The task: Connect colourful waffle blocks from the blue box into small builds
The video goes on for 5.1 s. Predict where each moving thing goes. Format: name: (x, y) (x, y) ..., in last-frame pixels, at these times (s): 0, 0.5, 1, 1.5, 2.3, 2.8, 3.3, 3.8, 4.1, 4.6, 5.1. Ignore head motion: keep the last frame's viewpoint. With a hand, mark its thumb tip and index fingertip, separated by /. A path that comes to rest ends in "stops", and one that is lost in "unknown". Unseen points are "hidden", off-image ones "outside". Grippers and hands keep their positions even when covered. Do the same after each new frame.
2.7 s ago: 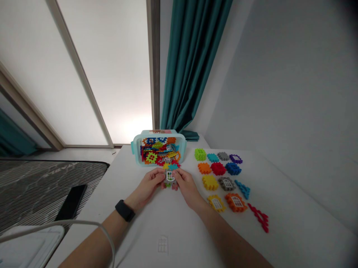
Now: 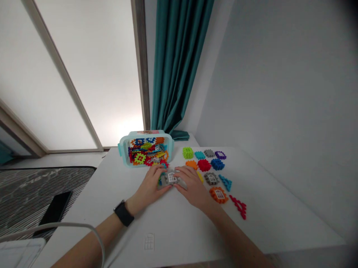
grey waffle block with white window: (172, 178) (213, 177) stops
left hand: (170, 185)/(169, 172) (186, 184)/(190, 179) (178, 181)/(182, 178) (177, 180)/(181, 179) (177, 181)/(181, 179) (178, 181)/(181, 180) (178, 181)/(181, 180) (178, 181)/(181, 180) (175, 179)/(179, 178) (147, 178)/(149, 177) (152, 187)/(151, 181)
right hand: (176, 184)/(172, 177) (218, 183)/(215, 178) (218, 182)/(217, 178) (218, 183)/(216, 180) (219, 181)/(216, 179) (220, 182)/(212, 177) (221, 184)/(212, 179) (219, 179)/(212, 177) (200, 177)/(193, 176) (163, 180)/(158, 178) (161, 188)/(152, 182)

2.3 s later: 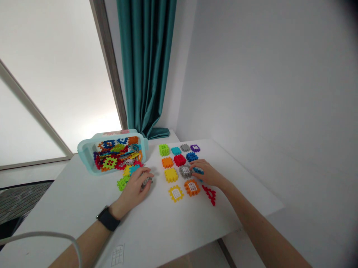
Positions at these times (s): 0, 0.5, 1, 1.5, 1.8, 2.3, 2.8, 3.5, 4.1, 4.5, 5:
lime green waffle block: (123, 183) (123, 183) (123, 183) (123, 183) (123, 183) (123, 184) (123, 185) (119, 182) (125, 209) (126, 207) (122, 195)
left hand: (149, 181)/(154, 179) (150, 182)/(154, 180) (150, 182)/(154, 180) (150, 182)/(154, 180) (147, 180)/(150, 178) (115, 185)/(119, 183) (122, 192)/(122, 186) (115, 189)/(116, 181) (118, 195)/(120, 195) (119, 217)/(124, 207) (119, 208)/(115, 207)
right hand: (192, 174)/(190, 172) (194, 175)/(186, 171) (194, 176)/(187, 173) (191, 172)/(186, 171) (172, 174)/(166, 174) (134, 183)/(128, 182) (133, 192)/(123, 187) (132, 184)/(128, 176) (135, 188)/(129, 189) stops

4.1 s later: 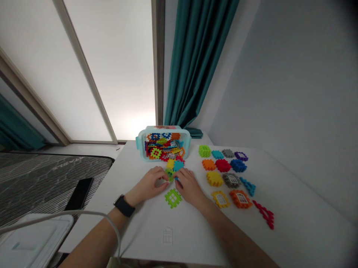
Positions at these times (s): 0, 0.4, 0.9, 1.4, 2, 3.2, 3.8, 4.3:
lime green waffle block: (173, 198) (173, 196) (169, 185) (168, 177) (173, 174) stops
left hand: (167, 183)/(169, 184) (167, 203)/(172, 196) (166, 195)/(163, 193) (165, 184)/(164, 183) (169, 182)/(170, 181) (167, 178)/(168, 168) stops
right hand: (178, 182)/(173, 181) (180, 179)/(175, 179) (179, 180)/(174, 180) (178, 182)/(170, 176) (180, 178)/(175, 175) (177, 180)/(173, 171) (177, 181)/(171, 176) (177, 181)/(172, 176)

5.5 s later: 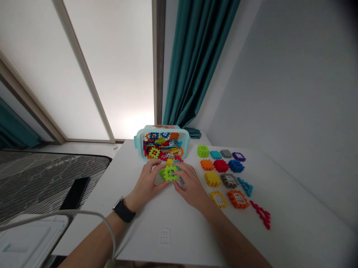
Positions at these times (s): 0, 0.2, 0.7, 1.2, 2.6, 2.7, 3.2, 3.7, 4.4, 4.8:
lime green waffle block: (170, 173) (171, 173) (172, 176) (174, 177) (171, 174) (171, 173) (186, 175) (209, 153) (204, 149) (204, 149)
left hand: (168, 181)/(167, 168) (169, 181)/(167, 168) (169, 177)/(167, 183) (171, 176)/(170, 185) (169, 182)/(169, 169) (170, 182)/(168, 169) (184, 183)/(181, 170) (200, 164)/(201, 152) (200, 162)/(202, 153) (202, 163)/(205, 155)
right hand: (175, 181)/(172, 176) (175, 181)/(173, 176) (176, 174)/(175, 176) (179, 171)/(177, 178) (176, 182)/(171, 176) (176, 181)/(171, 175) (190, 183)/(186, 175) (212, 159)/(209, 152) (207, 151)/(204, 147) (207, 151)/(204, 148)

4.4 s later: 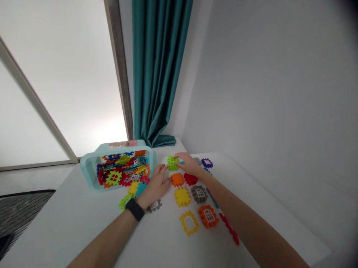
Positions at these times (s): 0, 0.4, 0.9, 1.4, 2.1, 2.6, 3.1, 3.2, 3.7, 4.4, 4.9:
lime green waffle block: (126, 202) (126, 202) (126, 202) (126, 202) (126, 202) (129, 204) (129, 201) (129, 199) (136, 196) (135, 197) (134, 201)
left hand: (168, 180)/(170, 168) (170, 181)/(173, 170) (170, 181)/(173, 172) (167, 178)/(172, 175) (126, 199)/(132, 196) (125, 215)/(127, 202) (123, 214)/(127, 201) (122, 211)/(126, 199) (125, 212)/(130, 204) (125, 212)/(125, 196) (125, 215)/(124, 199)
right hand: (176, 164)/(173, 160) (176, 164)/(173, 160) (175, 165)/(173, 161) (175, 168)/(171, 164) (148, 194)/(141, 191) (142, 211)/(133, 206) (142, 212)/(134, 206) (142, 211)/(134, 204) (138, 204)/(139, 189) (140, 205)/(136, 190) (137, 213)/(130, 197)

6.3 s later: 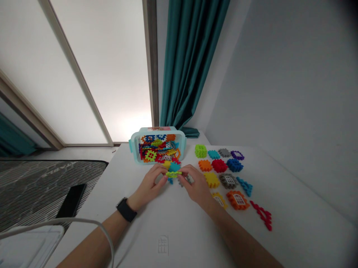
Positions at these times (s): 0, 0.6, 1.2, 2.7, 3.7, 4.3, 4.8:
lime green waffle block: (173, 174) (174, 177) (172, 177) (175, 176) (204, 148) stops
left hand: (167, 177)/(169, 175) (170, 186)/(170, 168) (168, 184)/(170, 170) (172, 184)/(172, 171) (201, 161)/(201, 150) stops
right hand: (179, 175)/(177, 175) (177, 174)/(178, 173) (181, 180)/(173, 175) (179, 184)/(176, 175) (210, 151)/(207, 146) (206, 150)/(203, 146) (205, 152)/(202, 147)

